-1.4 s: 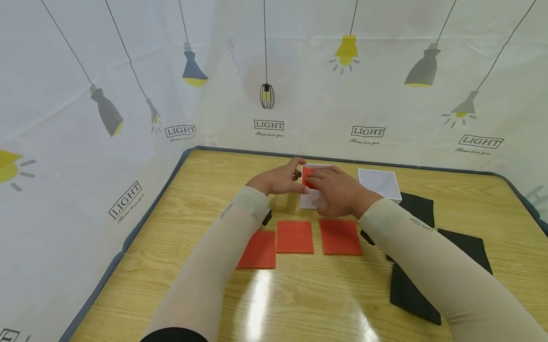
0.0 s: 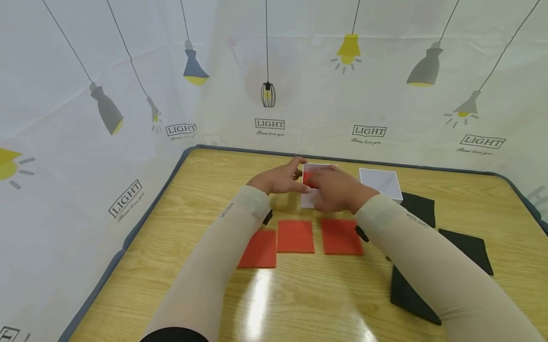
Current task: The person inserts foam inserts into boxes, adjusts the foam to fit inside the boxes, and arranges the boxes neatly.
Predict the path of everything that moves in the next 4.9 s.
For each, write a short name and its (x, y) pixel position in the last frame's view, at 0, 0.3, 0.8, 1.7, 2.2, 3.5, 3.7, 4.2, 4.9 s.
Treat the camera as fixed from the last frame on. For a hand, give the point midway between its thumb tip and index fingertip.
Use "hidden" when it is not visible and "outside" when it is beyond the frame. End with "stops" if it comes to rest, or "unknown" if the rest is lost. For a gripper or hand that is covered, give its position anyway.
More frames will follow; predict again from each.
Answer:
right hand: (310, 192) (309, 189) (311, 190) (331, 220) (345, 231) (347, 237) (349, 237) (349, 233) (350, 227)

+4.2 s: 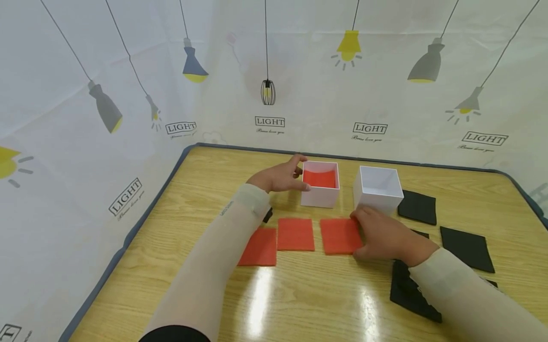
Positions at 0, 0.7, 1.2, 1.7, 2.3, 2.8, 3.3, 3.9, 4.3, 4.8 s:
red foam square: (342, 236) (343, 230) (342, 226) (338, 220) (335, 206) (331, 194) (327, 185) (322, 173) stops
right hand: (349, 232) (350, 225) (350, 222) (348, 217) (346, 204) (341, 194) (337, 184) (331, 173) stops

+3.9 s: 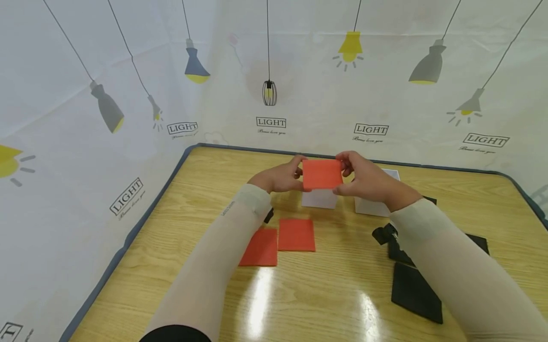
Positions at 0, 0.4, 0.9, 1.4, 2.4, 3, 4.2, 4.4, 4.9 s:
right hand: (332, 174) (332, 171) (329, 172) (329, 172) (308, 190) (309, 191) (316, 191) (318, 190) (320, 194)

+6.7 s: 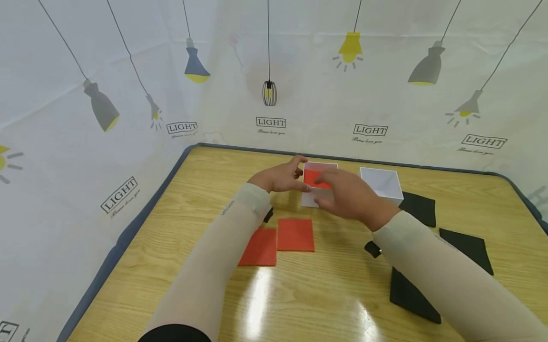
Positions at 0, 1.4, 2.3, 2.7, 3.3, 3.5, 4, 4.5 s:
red foam square: (295, 235) (295, 235) (296, 235) (299, 235) (303, 230) (305, 228) (312, 217) (318, 206)
right hand: (313, 191) (306, 228) (307, 236) (308, 232) (312, 224) (315, 222) (323, 214) (329, 203)

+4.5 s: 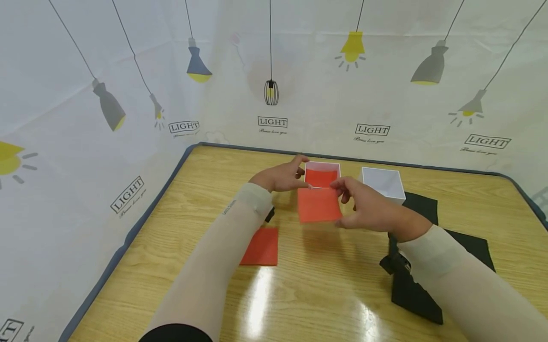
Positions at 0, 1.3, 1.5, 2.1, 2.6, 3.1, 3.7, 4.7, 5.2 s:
red foam square: (319, 205) (322, 172) (323, 170) (322, 170) (323, 172) (323, 173) stops
right hand: (330, 202) (333, 174) (333, 171) (332, 170) (332, 172) (328, 182) (321, 188) (313, 193) (319, 193)

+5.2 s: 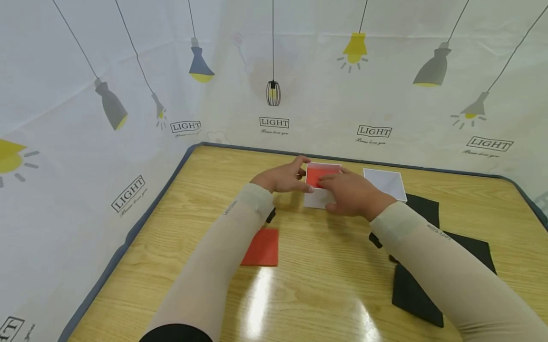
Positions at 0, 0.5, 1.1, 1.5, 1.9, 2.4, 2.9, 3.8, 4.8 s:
red foam square: (261, 247) (261, 247) (261, 247) (261, 247) (261, 247) (261, 247) (261, 247) (261, 247) (276, 248)
right hand: (321, 194) (320, 195) (318, 195) (310, 193) (297, 203) (285, 225) (279, 238) (274, 246) (288, 240)

